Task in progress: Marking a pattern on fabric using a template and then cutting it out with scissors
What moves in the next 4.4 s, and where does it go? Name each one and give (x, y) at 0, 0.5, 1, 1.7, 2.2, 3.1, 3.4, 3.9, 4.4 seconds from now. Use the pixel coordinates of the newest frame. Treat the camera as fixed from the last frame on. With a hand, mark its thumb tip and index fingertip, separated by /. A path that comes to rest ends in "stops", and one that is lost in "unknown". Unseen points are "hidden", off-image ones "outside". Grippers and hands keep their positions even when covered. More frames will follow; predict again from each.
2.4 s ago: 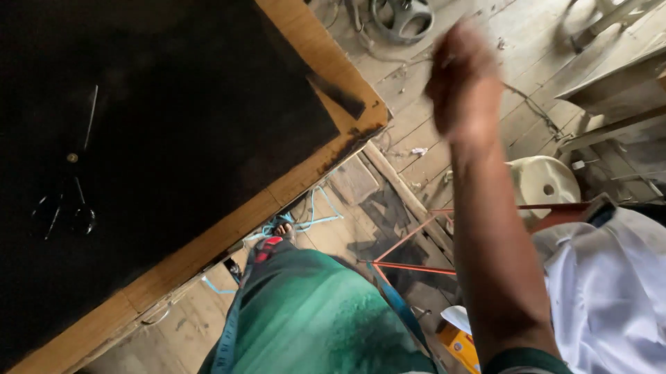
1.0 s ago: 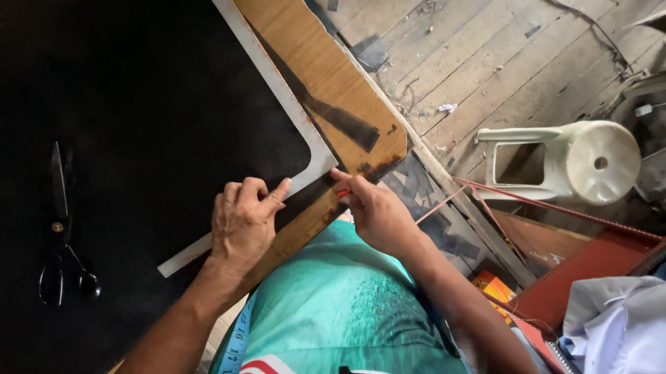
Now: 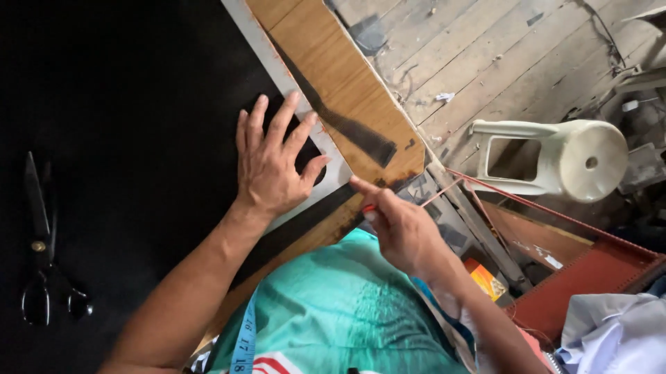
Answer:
metal L-shaped ruler: (302, 108) (296, 105) (300, 110) (311, 98) (312, 110) (252, 108) (234, 112) (249, 120) (241, 110)
orange tailor's chalk: (368, 210) (359, 215) (334, 131) (369, 179) (393, 211) (351, 235) (373, 112) (290, 89) (295, 98)
left hand: (330, 152)/(316, 109) (328, 154)/(314, 116) (329, 156)/(302, 101) (323, 158)/(298, 99) (321, 204)/(312, 178) (284, 201)/(274, 176) (269, 203)/(266, 177) (294, 180)/(285, 152) (319, 165)/(297, 119)
right hand: (363, 206)/(360, 206) (355, 218)/(356, 215) (336, 139)/(336, 126) (339, 153)/(344, 156) (396, 224)/(394, 211) (350, 231)/(356, 230) (374, 121)/(379, 117) (297, 91)/(299, 84) (305, 105)/(302, 96)

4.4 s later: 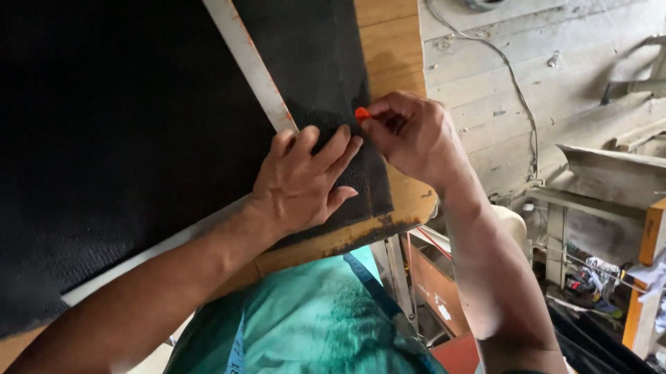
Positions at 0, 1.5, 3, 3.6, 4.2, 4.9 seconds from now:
orange tailor's chalk: (361, 114) (356, 105) (339, 12) (340, 1) outside (337, 31)
left hand: (353, 188)/(357, 136) (349, 177)/(356, 127) (349, 186)/(355, 130) (317, 44)/(322, 7) stops
right hand: (369, 126)/(368, 116) (358, 113)/(359, 109) (340, 8)/(344, 25) outside/(344, 14) outside (342, 24)/(338, 23)

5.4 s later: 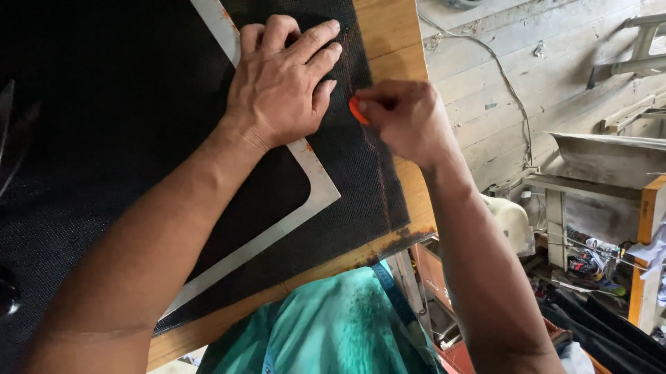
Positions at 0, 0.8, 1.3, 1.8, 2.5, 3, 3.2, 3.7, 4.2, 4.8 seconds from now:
metal L-shaped ruler: (229, 44) (229, 44) (229, 44) (229, 44) (229, 44) (229, 44) (229, 44) (263, 82) (142, 139) (122, 146)
orange tailor's chalk: (357, 109) (371, 26) (351, 20) outside outside (402, 72) (444, 68) outside outside outside
left hand: (333, 85)/(339, 47) (332, 83)/(343, 37) (332, 83)/(343, 35) (328, 84)/(339, 35) (328, 30)/outside (323, 33)/outside (289, 153)/(285, 126) (283, 230)/(275, 215) (200, 283)/(201, 280) (262, 52)/(205, 8)
right hand: (362, 102)/(355, 105) (375, 39)/(374, 26) (358, 29)/(352, 24) outside outside (406, 75)/(406, 68) (445, 62)/(446, 60) outside outside outside

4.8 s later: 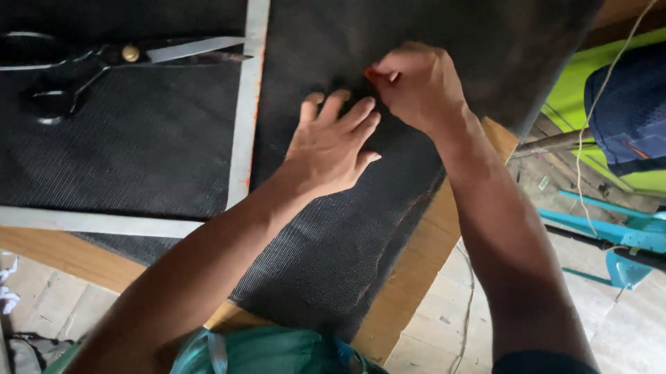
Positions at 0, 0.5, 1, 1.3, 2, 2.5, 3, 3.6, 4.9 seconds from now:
metal L-shaped ruler: (246, 119) (246, 119) (246, 119) (246, 119) (246, 119) (246, 119) (250, 106) (349, 121) outside
orange tailor's chalk: (369, 73) (501, 133) (446, 118) (425, 107) (355, 41) outside (385, 83) hidden hidden
left hand: (378, 154)/(376, 109) (373, 153)/(377, 116) (425, 184)/(437, 139) (423, 185)/(434, 142) (423, 184)/(433, 146) (414, 190)/(442, 144) (198, 245)/(197, 219) (287, 270)/(298, 243) outside
right hand: (372, 71)/(377, 74) (503, 138)/(501, 133) (447, 119)/(451, 112) (426, 109)/(427, 103) (361, 42)/(360, 40) outside (386, 91)/(397, 82) (369, 278)/(375, 248) outside

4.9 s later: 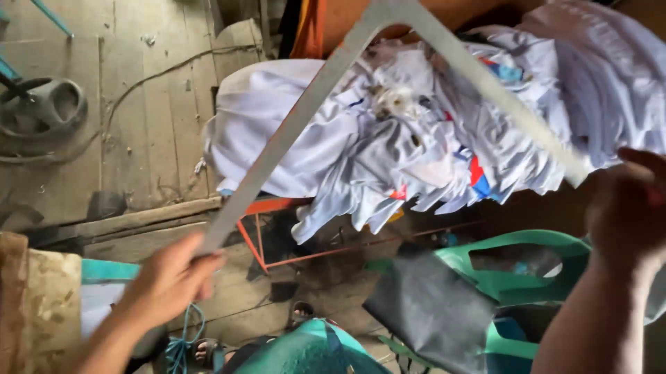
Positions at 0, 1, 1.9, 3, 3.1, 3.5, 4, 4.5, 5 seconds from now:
metal L-shaped ruler: (317, 93) (355, 122) hidden hidden hidden hidden hidden hidden hidden
black-handled tailor's scissors: hidden hidden outside outside outside outside (123, 235) outside outside
left hand: (217, 261)/(216, 257) (361, 204)/(338, 166) outside outside outside outside outside outside outside
right hand: (608, 163)/(601, 156) (418, 160)/(407, 160) (171, 212)/(144, 192) outside outside (29, 236)/(32, 230) (164, 198)/(181, 199) outside/(38, 276) outside

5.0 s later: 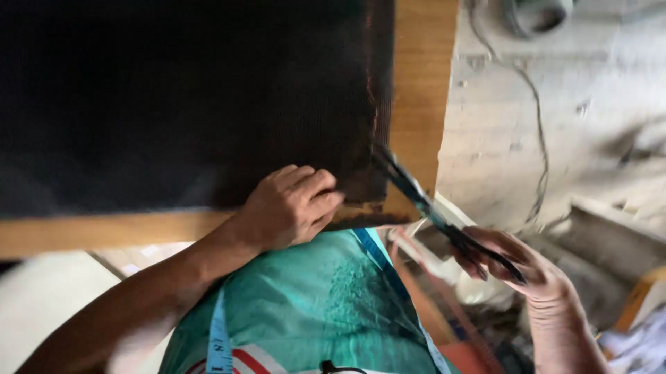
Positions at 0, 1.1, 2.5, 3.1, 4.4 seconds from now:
black-handled tailor's scissors: (442, 224) (435, 183) (480, 172) (448, 168) (446, 171)
left hand: (339, 200)/(336, 198) (338, 218)/(340, 202) (301, 281)/(303, 281) (283, 251)/(286, 252) (352, 219)/(344, 197)
right hand: (491, 267)/(451, 256) (527, 206)/(472, 196) (559, 183)/(502, 173) (512, 197)/(495, 194) (500, 200)/(503, 199)

